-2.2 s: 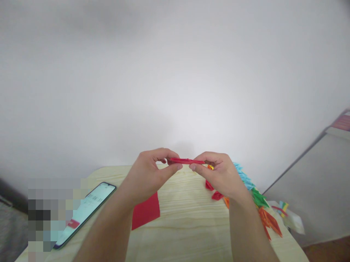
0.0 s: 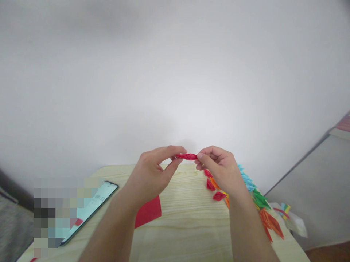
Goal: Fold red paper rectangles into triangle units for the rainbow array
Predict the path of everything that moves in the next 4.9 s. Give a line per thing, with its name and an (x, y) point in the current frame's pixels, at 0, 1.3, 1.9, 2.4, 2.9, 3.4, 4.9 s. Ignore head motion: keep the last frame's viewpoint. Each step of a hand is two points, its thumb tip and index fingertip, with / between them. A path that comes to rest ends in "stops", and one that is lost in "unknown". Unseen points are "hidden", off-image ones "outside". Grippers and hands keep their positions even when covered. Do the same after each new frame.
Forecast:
folded red paper unit: (188, 156) (191, 160) (191, 160) (192, 160) (193, 160) (192, 161) (193, 165)
left hand: (182, 159)/(186, 153) (182, 162)/(190, 162) (183, 162)/(190, 163) (183, 163)/(191, 164) (184, 164)/(193, 165) stops
right hand: (199, 155)/(198, 158) (197, 162)/(194, 162) (197, 161)/(194, 162) (193, 161)/(195, 162) (194, 162)/(192, 163) (195, 163)/(191, 164) (196, 165)/(192, 168)

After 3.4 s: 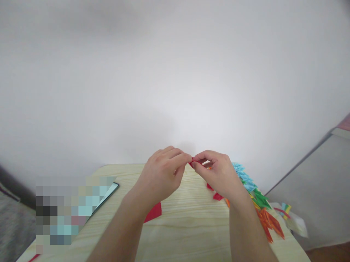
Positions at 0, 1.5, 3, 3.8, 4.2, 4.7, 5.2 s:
folded red paper unit: (192, 161) (193, 164) (198, 175) (197, 217) (196, 224) (196, 222) (197, 229)
left hand: (183, 163)/(192, 165) (185, 164)/(193, 166) (188, 177)/(193, 178) (183, 227)/(192, 226) (183, 235)/(192, 234) (183, 236)/(191, 234) (185, 241)/(194, 240)
right hand: (195, 163)/(191, 164) (197, 165)/(193, 167) (200, 177)/(195, 173) (209, 219)/(204, 209) (208, 223)/(202, 213) (210, 220)/(203, 209) (213, 224)/(206, 218)

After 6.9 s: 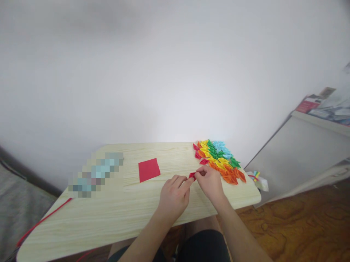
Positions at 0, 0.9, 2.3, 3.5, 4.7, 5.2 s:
folded red paper unit: (192, 176) (208, 170) stops
left hand: (188, 186)/(195, 179) (177, 182)/(180, 176) (150, 179)/(149, 175) (150, 179)/(149, 175) (148, 170)/(149, 173) (149, 167)/(150, 169)
right hand: (198, 173)/(195, 175) (213, 166)/(213, 167) (164, 173)/(162, 173) (160, 170)/(161, 173) (156, 173)/(155, 172) (155, 176)/(152, 174)

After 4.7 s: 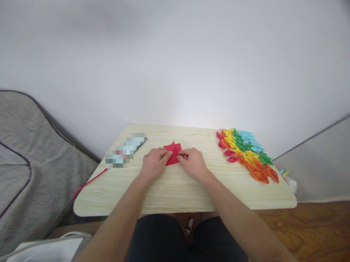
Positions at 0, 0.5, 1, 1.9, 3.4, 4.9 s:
red paper sheet: (171, 152) (171, 153) (169, 153) (170, 145) (198, 186) (198, 188)
red paper sheet: (173, 154) (174, 154) (173, 154) (177, 148) (178, 146) (178, 146)
left hand: (171, 153)/(172, 156) (172, 150)/(172, 152) (171, 150)/(169, 149) (168, 149)/(169, 150) (188, 197)/(192, 196) (190, 181)/(198, 170)
right hand: (179, 157)/(177, 155) (178, 159)/(175, 157) (179, 160)/(175, 158) (177, 152)/(177, 153) (204, 195)/(200, 193) (210, 185)/(206, 192)

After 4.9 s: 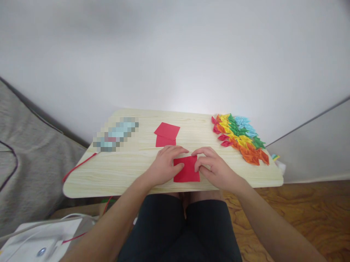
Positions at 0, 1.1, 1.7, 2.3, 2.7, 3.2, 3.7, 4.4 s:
red paper sheet: (187, 169) (205, 94) (216, 52) (214, 57) (220, 73) (220, 71) (220, 71) (210, 87)
left hand: (182, 164)/(189, 154) (189, 89)/(187, 92) (193, 50)/(194, 53) (197, 58)/(196, 62) (206, 65)/(203, 74) (208, 61)/(206, 70) (208, 61)/(205, 70) (201, 75)/(204, 81)
right hand: (201, 167)/(197, 173) (209, 101)/(206, 95) (217, 58)/(222, 58) (222, 58)/(244, 39) (219, 67)/(220, 71) (218, 65)/(219, 69) (219, 66)/(220, 69) (208, 76)/(205, 83)

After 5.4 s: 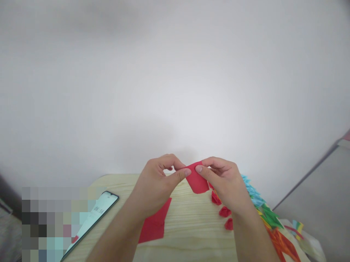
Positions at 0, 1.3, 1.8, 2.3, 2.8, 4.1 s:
red paper sheet: (197, 177) (193, 169) (194, 167) (196, 164) (198, 160) (201, 158)
right hand: (198, 166)/(195, 169) (198, 167)/(197, 173) (199, 165)/(198, 172) (202, 163)/(200, 169) (204, 160)/(201, 165) (207, 158)/(204, 162)

